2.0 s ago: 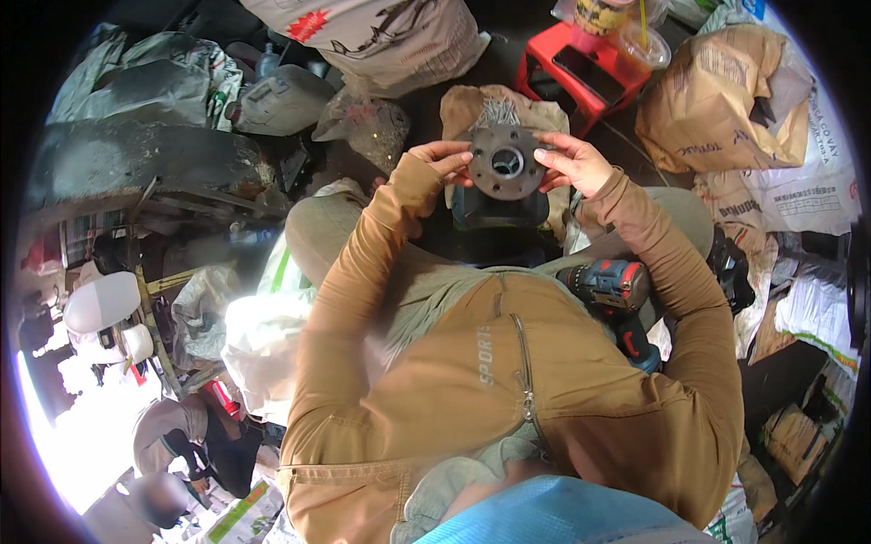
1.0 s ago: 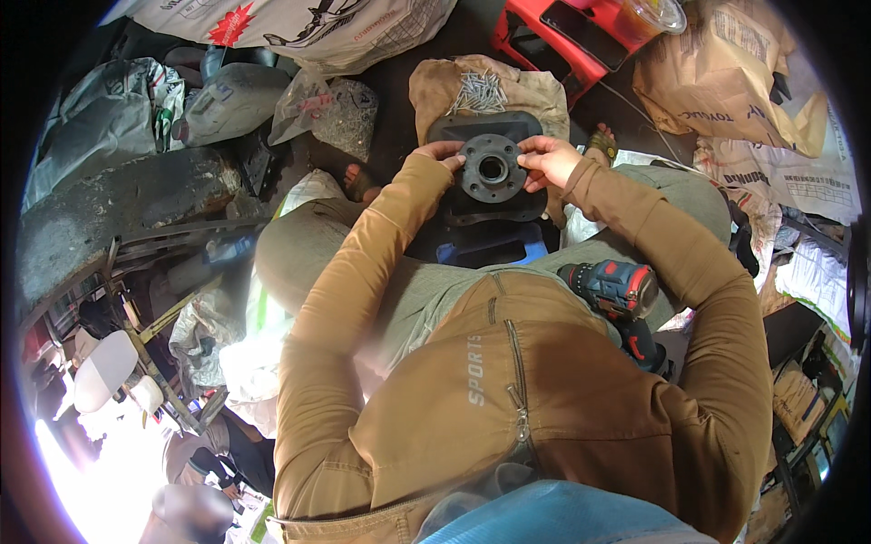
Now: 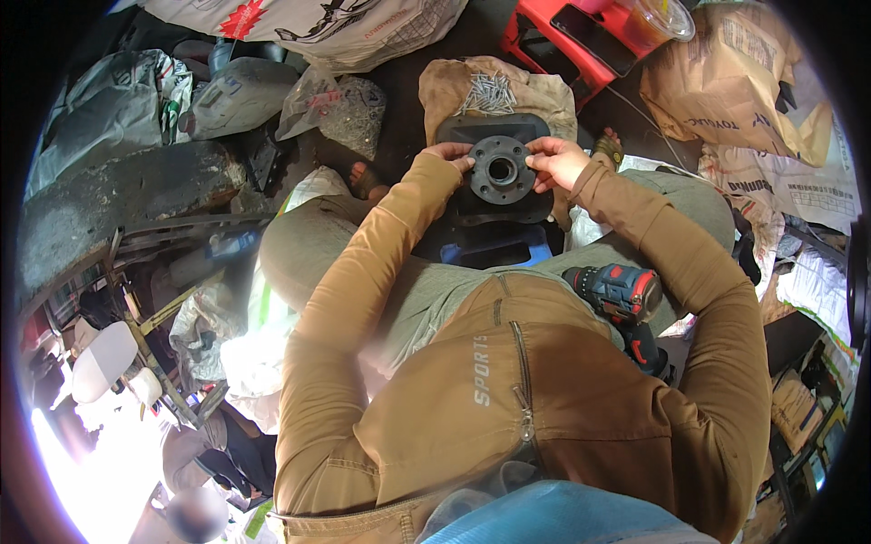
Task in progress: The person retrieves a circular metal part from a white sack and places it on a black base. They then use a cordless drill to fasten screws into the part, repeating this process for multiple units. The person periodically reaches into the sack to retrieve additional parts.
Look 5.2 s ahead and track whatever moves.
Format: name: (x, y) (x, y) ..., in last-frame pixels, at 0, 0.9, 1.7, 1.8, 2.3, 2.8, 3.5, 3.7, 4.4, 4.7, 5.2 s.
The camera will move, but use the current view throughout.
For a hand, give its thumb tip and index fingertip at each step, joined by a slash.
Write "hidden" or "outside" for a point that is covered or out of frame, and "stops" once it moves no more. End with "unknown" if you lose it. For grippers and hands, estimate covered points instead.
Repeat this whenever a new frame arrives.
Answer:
round dark metal flange with holes: (501, 170) (499, 168) (497, 168) (497, 168) (497, 168) (497, 168) (497, 168) (497, 168) (507, 166) (512, 165) (518, 163)
blue and red cordless drill: (621, 296) (621, 296) (621, 296) (621, 296) (623, 300) (712, 343) (723, 325) (724, 314) (705, 286) (701, 271) (626, 155)
left hand: (475, 161)/(476, 151) (474, 157)/(475, 148) (472, 114)/(462, 103) (471, 112)/(460, 96) (474, 90)/(467, 83) (471, 92)/(467, 82) (475, 88)/(472, 81) (479, 72)/(485, 63) (519, 141)/(535, 144) (503, 140)/(518, 127) (534, 193)/(502, 117)
right hand: (525, 158)/(520, 151) (522, 162)/(519, 156) (685, 262)/(679, 260) (658, 340)/(658, 326) (622, 357)/(630, 319) (674, 406)/(678, 341) (678, 375)/(686, 326) (668, 366)/(678, 315) (666, 333)/(657, 297) (673, 333)/(671, 315) (637, 217)/(622, 191)

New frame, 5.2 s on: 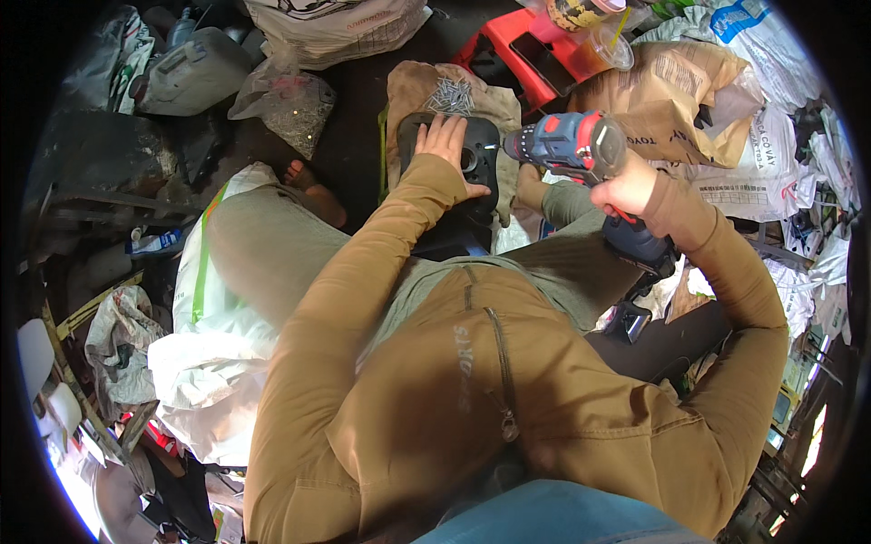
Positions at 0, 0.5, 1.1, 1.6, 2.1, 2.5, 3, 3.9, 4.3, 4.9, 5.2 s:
round dark metal flange with holes: (471, 160) (471, 162) (471, 162) (471, 160) (461, 157) (456, 157) (451, 161) (456, 165) (453, 160) stops
blue and red cordless drill: (580, 150) (552, 141) (556, 145) (545, 146) (640, 225) (567, 290) (569, 283) stops
left hand: (483, 188)/(463, 117) (477, 184)/(464, 126) (481, 187)/(469, 128) (480, 187)/(467, 127) (463, 194)/(443, 111) (455, 183)/(442, 129) (451, 180)/(445, 133) stops
right hand: (594, 194)/(578, 176) (575, 178)/(565, 170) (578, 183)/(548, 152) (556, 172)/(544, 160) (635, 271)/(625, 245) (569, 332)/(558, 303) (445, 193)/(460, 123) (453, 195)/(451, 131) (439, 186)/(455, 126) stops

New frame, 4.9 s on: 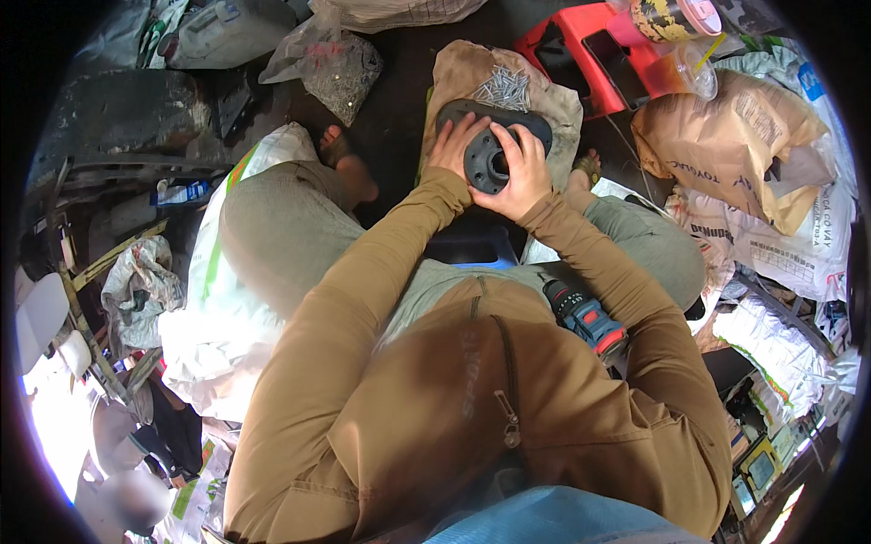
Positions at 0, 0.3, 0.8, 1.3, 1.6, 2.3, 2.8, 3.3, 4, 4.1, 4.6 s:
round dark metal flange with holes: (494, 162) (494, 162) (495, 164) (495, 163) (497, 165) (494, 164) (503, 183) stops
blue and red cordless drill: (588, 320) (588, 320) (588, 320) (588, 320) (588, 320) (588, 320) (588, 320) (649, 348) (699, 296) (700, 303) (703, 311)
small silver screw: hidden hidden hidden hidden hidden hidden hidden hidden (537, 179) (536, 182) (555, 188)
right hand: (478, 187)/(497, 124) (479, 188)/(495, 124) (478, 189)/(501, 122) (480, 188)/(499, 125) (483, 190)/(497, 126) (477, 189)/(496, 125) (620, 381)/(615, 352) (618, 390)/(633, 358) (654, 352)/(662, 332) (652, 360)/(658, 342) (654, 364)/(656, 352)

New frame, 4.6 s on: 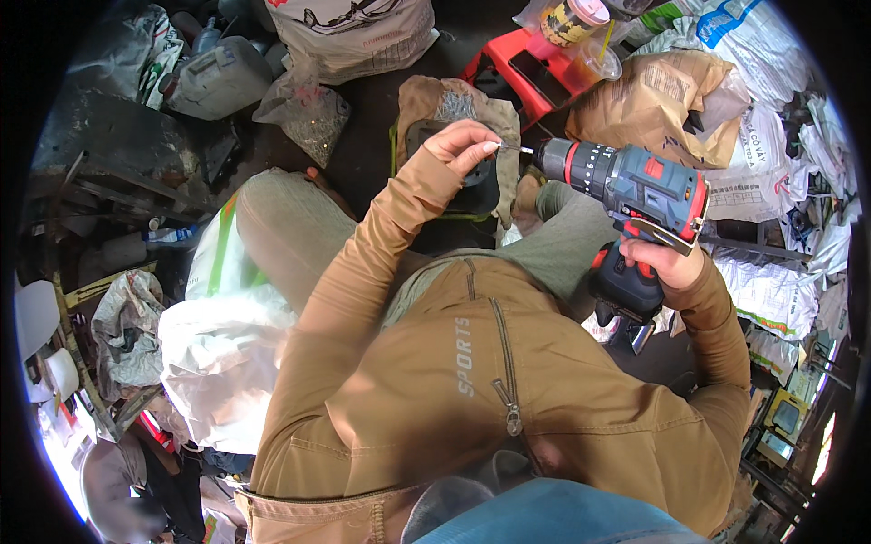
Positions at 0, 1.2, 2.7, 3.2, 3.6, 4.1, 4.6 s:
blue and red cordless drill: (645, 193) (569, 129) (621, 188) (632, 181) (625, 179) (524, 114) (507, 111)
left hand: (491, 148)/(496, 148) (414, 152)/(420, 124) (469, 97)/(464, 76) (494, 140)/(490, 87) (491, 148)/(496, 99) (431, 153)/(451, 114) (441, 156)/(440, 117)
right hand: (628, 247)/(625, 239) (582, 172)/(576, 149) (607, 242)/(605, 215) (616, 239)/(615, 211) (615, 233)/(609, 196) (543, 154)/(543, 147) (530, 150)/(527, 144)

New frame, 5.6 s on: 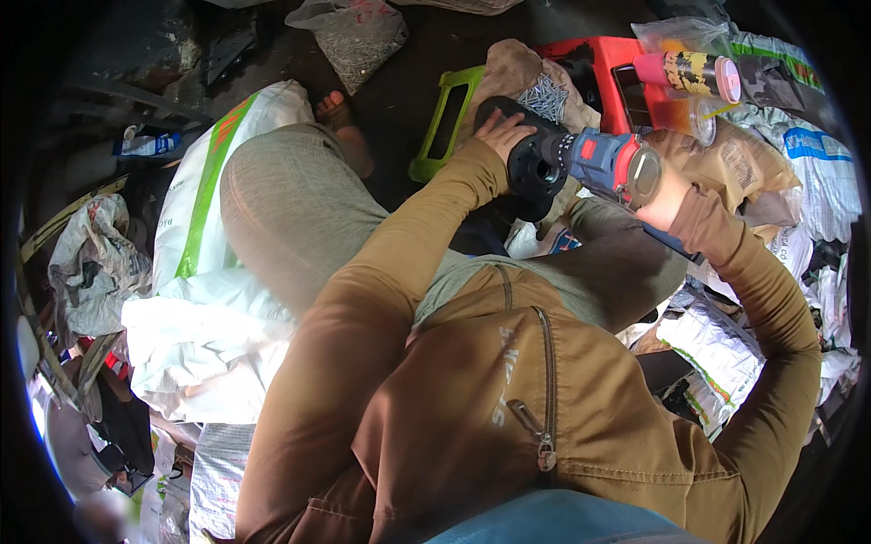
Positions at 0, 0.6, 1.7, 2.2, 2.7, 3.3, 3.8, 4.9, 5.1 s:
blue and red cordless drill: (610, 166) (688, 226) (691, 323) (695, 322) (672, 262) (620, 211) (622, 226) (593, 232) (590, 231)
small silver screw: hidden hidden (611, 188) (616, 216) (593, 211) hidden hidden hidden hidden
left hand: (524, 182)/(534, 132) (499, 169)/(521, 120) (602, 191)/(603, 184) (601, 214)/(612, 208) (559, 189)/(572, 188) (522, 183)/(543, 172) (522, 186)/(538, 133) (509, 186)/(531, 135) (510, 185)/(527, 134)
right hand: (611, 193)/(600, 174) (667, 280)/(674, 238) (652, 361)/(660, 343) (653, 365)/(663, 337) (655, 313)/(656, 274) (619, 263)/(618, 244) (619, 249)/(612, 228) (602, 277)/(608, 236) (604, 271)/(609, 236)

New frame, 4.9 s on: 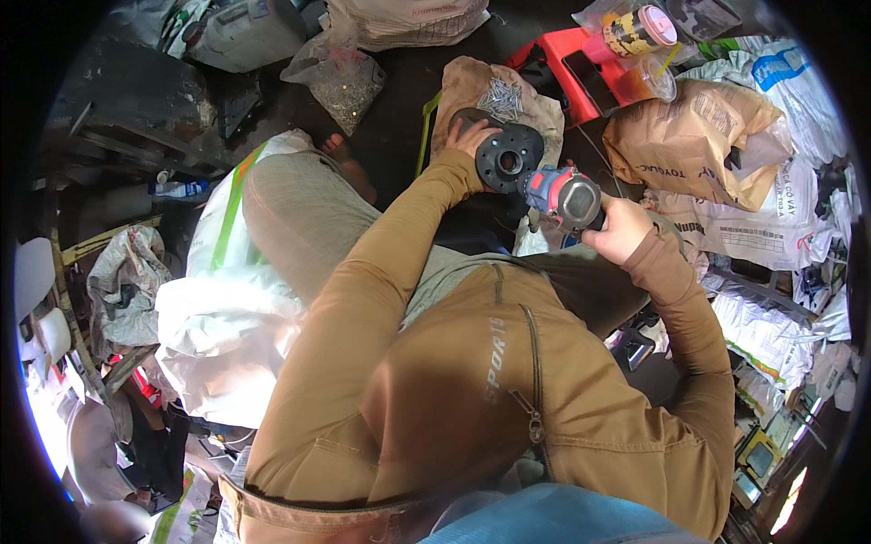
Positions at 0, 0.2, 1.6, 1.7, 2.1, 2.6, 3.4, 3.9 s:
blue and red cordless drill: (563, 196) (561, 196) (671, 259) (672, 266) (677, 281) (686, 237) (681, 228) (643, 191)
small silver screw: hidden hidden hidden hidden hidden hidden (548, 143) (524, 160)
left hand: (495, 187)/(502, 136) (495, 186)/(499, 135) (460, 117)/(464, 102) (484, 96)/(487, 88) (496, 96)/(501, 95) (519, 100)/(514, 98) (535, 142)/(538, 143) (514, 161)/(522, 155)
right hand: (583, 234)/(581, 197) (585, 230)/(583, 198) (653, 316)/(657, 284) (646, 317)/(653, 288) (645, 328)/(652, 300) (657, 288)/(665, 265) (654, 287)/(658, 263) (645, 255)/(639, 215)

